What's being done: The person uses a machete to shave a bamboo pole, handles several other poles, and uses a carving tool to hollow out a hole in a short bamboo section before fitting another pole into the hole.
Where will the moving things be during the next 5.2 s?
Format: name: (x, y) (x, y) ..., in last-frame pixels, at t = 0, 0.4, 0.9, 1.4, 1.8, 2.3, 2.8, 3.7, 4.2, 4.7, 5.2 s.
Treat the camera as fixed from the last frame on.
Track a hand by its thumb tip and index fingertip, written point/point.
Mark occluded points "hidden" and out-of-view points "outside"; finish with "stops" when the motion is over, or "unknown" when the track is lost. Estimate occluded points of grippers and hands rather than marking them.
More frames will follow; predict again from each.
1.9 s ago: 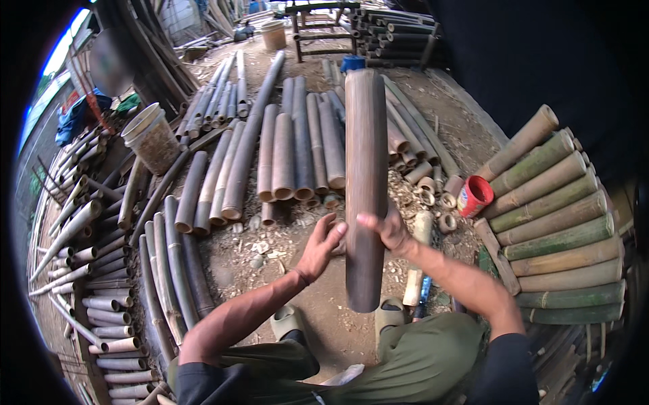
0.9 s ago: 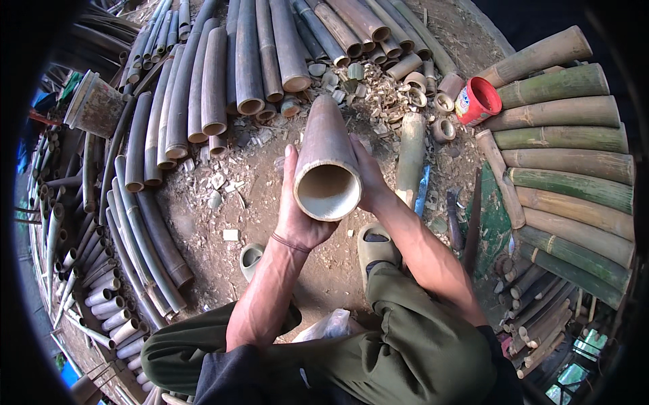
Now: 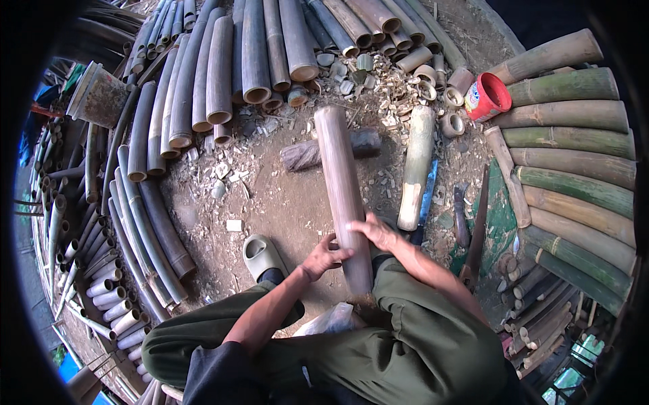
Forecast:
short thick brown bamboo section: (343, 197) (338, 209) (332, 212) (331, 196) (363, 213) (342, 223) (335, 231) (334, 237) (333, 234) (330, 229) (328, 213)
short dark wooden log: (330, 149) (330, 149) (330, 149) (330, 149) (330, 149) (326, 159) (308, 172) stops
left hand: (351, 250)/(341, 237) (339, 244)/(342, 227) (315, 215)/(343, 222) (310, 179)/(320, 174) (323, 172)/(311, 157) (291, 177)/(293, 147) (298, 202)/(276, 200) (311, 244)/(296, 234) (314, 233)/(300, 224) (302, 217)/(296, 209) (303, 185)/(303, 181)
right hand: (348, 226)/(344, 212) (348, 226)/(364, 212) (328, 240)/(340, 212) (325, 241)/(344, 203) (347, 210)/(357, 196) (329, 230)/(348, 206) (347, 247)/(354, 226) (418, 348)/(406, 338) (418, 385)/(393, 382) (401, 380)/(371, 387) (391, 241)/(403, 223)

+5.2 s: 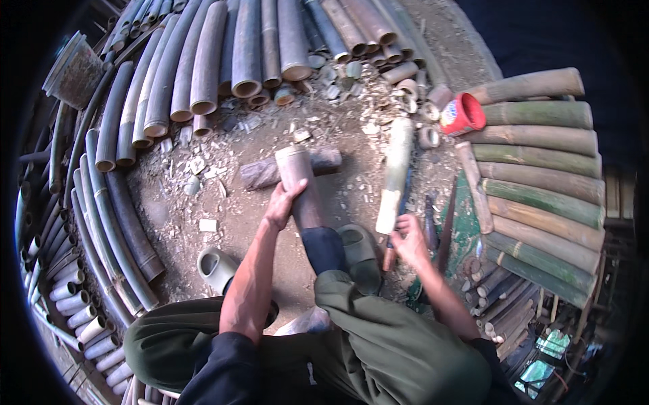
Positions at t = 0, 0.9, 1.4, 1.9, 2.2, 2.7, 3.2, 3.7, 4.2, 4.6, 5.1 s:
short thick brown bamboo section: (309, 213) (311, 211) (309, 203) (310, 205) (311, 202) (311, 196) (308, 211) stops
machete: (402, 211) (420, 165) (392, 147) (354, 156) (361, 149) (480, 110) (467, 140) (326, 204) (319, 191) stops
slim blue-grey bamboo pole: (110, 225) (110, 225) (110, 225) (110, 225) (110, 225) (110, 225) (110, 225) (113, 234) (146, 221) (158, 235) (150, 237)
dark grey-brown bamboo pole: (90, 263) (90, 263) (90, 263) (90, 263) (90, 263) (90, 263) (90, 263) (90, 263) (90, 263) (108, 284) (106, 281)
left hand: (306, 182)/(300, 179) (299, 140)/(288, 149) (289, 124)/(270, 140) (289, 125)/(271, 141) (289, 125)/(272, 139) (311, 117)/(303, 115) (192, 234)/(186, 225) (144, 334)/(127, 338) (173, 347)/(171, 324) (133, 353)/(123, 356) (109, 355)/(116, 344)
right hand: (391, 241)/(401, 224) (405, 156)/(402, 152) (373, 104)/(373, 113) (341, 109)/(350, 111) (354, 107)/(364, 107) (479, 96)/(480, 96) (452, 160)/(461, 145) (309, 265)/(320, 236) (152, 333)/(155, 310) (174, 349)/(179, 322) (161, 350)/(166, 334)

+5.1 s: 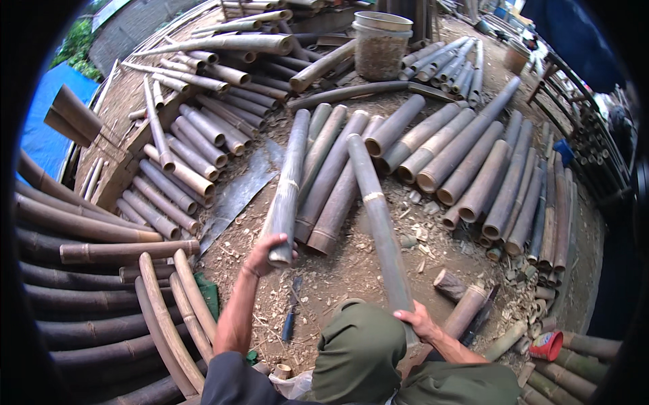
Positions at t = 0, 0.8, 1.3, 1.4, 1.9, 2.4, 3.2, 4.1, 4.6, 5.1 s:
machete: (479, 321) (479, 321) (479, 321) (479, 321) (493, 315) (502, 322) (538, 316) (525, 319) (530, 322) (533, 299)
slim blue-grey bamboo pole: (380, 223) (366, 190) (384, 166) stops
dark grey-brown bamboo pole: (290, 182) (341, 199) (416, 201) (443, 230) (501, 208) (433, 191) (464, 291) (471, 290) (456, 187) (503, 184)
left hand: (287, 239)/(292, 239) (350, 283)/(372, 279) (440, 291)/(469, 252) (490, 257)/(539, 226) (561, 264)/(558, 234) (568, 254)/(563, 218) (573, 270)/(573, 234) (576, 272)/(575, 237) (553, 250)/(545, 227) (554, 203)/(546, 187)
right hand: (396, 312)/(396, 304) (396, 272)/(400, 246) (499, 313)/(485, 276) (561, 313)/(531, 303) (507, 329)/(515, 327) (519, 323)/(518, 324) (544, 313)/(545, 309) (545, 313)/(547, 315) (552, 321)/(554, 312) (549, 299)/(561, 293)

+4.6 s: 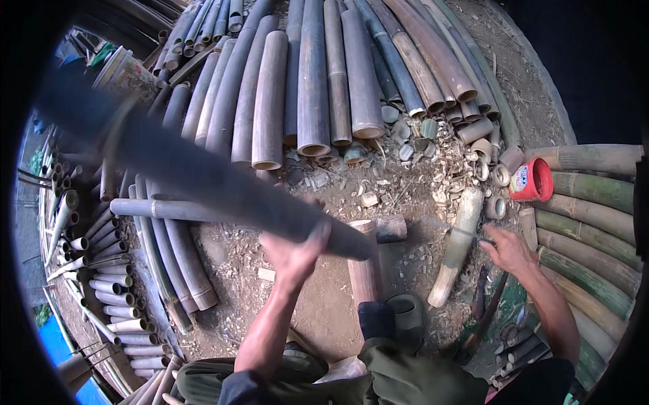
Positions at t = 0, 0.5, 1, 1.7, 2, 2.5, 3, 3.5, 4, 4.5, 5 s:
machete: (464, 233) (447, 193) (310, 167) (310, 224) (308, 231) (309, 234) (309, 243) (306, 239) (310, 218) (318, 281) (316, 283)
dark grey-brown bamboo pole: (218, 187) (295, 92) (290, 103) stops
pale green bamboo mallet: (457, 246) (457, 246) (465, 236) (524, 207) (531, 198) (394, 233) (401, 232) (425, 173) (461, 177) (455, 205) (432, 217)
left hand: (325, 223)/(281, 188) (314, 84)/(283, 75) (317, 214)/(313, 204) (305, 233)/(278, 232) (305, 239)/(275, 237) (306, 242)/(283, 239) (303, 250)/(279, 246) (298, 251)/(274, 248) (304, 226)/(274, 212) (301, 291)/(295, 286) (298, 292)/(294, 287)
right hand: (487, 247)/(485, 229) (447, 238)/(474, 201) (447, 254)/(479, 248) (485, 271)/(494, 233) (480, 280)/(483, 227) (407, 267)/(418, 218) (409, 266)/(415, 218) (419, 237)/(433, 192) (426, 247)/(445, 201) (434, 282)/(453, 240) (423, 290)/(441, 242)

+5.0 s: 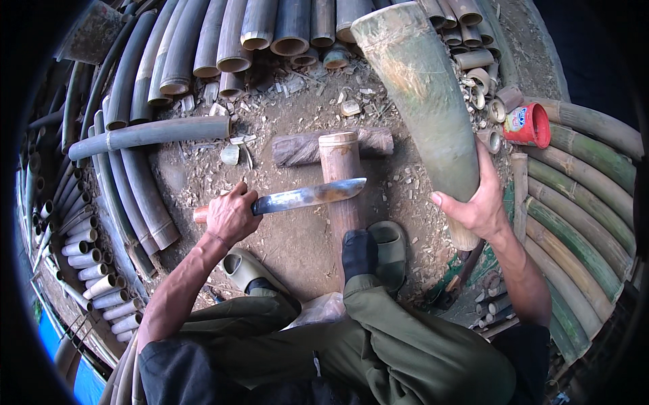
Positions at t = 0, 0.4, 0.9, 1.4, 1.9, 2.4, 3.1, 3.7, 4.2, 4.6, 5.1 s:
machete: (281, 201) (281, 197) (280, 190) (283, 188) (283, 180) (281, 190) (274, 143) (279, 143) (281, 166) (279, 201) (278, 188)
pale green bamboo mallet: (431, 119) (386, 149) (373, 302) (397, 212) (375, 296) (392, 260) (473, 106) (382, 122) (377, 150) (455, 81) (365, 219)
left hand: (257, 211)/(251, 205) (257, 209)/(252, 202) (257, 202)/(251, 197) (260, 200)/(254, 195) (258, 192)/(252, 183) (274, 192)/(254, 175) (270, 132)/(233, 140) (271, 134)/(241, 143) (271, 153)/(243, 156) (258, 205)/(252, 187) (260, 191)/(253, 180)
right hand: (439, 195)/(460, 128) (418, 220)/(435, 148) (391, 271)/(376, 273) (415, 252)/(394, 220) (390, 258)/(377, 259) (431, 278)/(429, 227) (481, 158)/(484, 101) (406, 149)/(414, 99) (397, 179)/(408, 121) (455, 127)/(479, 76) (417, 215)/(401, 169)

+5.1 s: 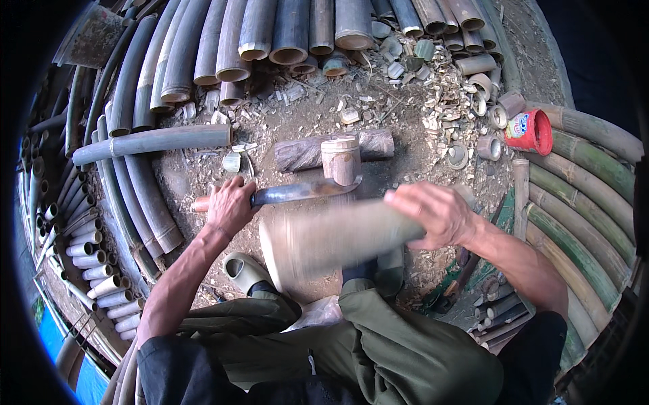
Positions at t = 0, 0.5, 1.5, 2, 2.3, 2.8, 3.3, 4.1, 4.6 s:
machete: (279, 194) (284, 180) (279, 183) (331, 92) stops
pale green bamboo mallet: (360, 231) (392, 183) (439, 184) (422, 200) stops
small dark carving knife: (471, 234) (471, 234) (471, 234) (494, 231) (537, 219) (575, 129) (575, 100) (354, 149) (358, 141)
left hand: (258, 205)/(251, 194) (260, 189)/(251, 173) (268, 181)/(258, 165) (387, 142)/(373, 128) (349, 123)/(342, 122) (380, 104)/(365, 103) (364, 140)/(363, 141) (361, 142)/(375, 152) (361, 137)/(363, 154)
right hand: (406, 233)/(387, 194) (416, 191)/(391, 159) (436, 208)/(462, 188) (485, 241)/(494, 233) (543, 219)/(533, 219) (576, 126)/(571, 129) (567, 110)/(564, 107) (379, 163)/(377, 149) (369, 159)/(368, 144)

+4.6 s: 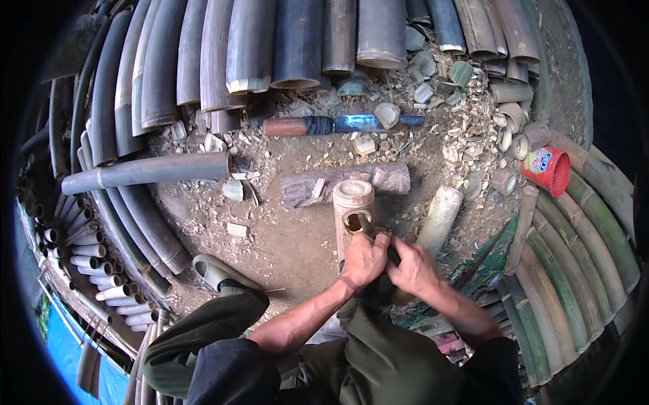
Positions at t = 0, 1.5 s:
small dark carving knife: (379, 241) (341, 269)
left hand: (383, 233)/(382, 248) (341, 302)/(326, 281)
right hand: (389, 262)/(389, 241) (334, 262)/(332, 276)

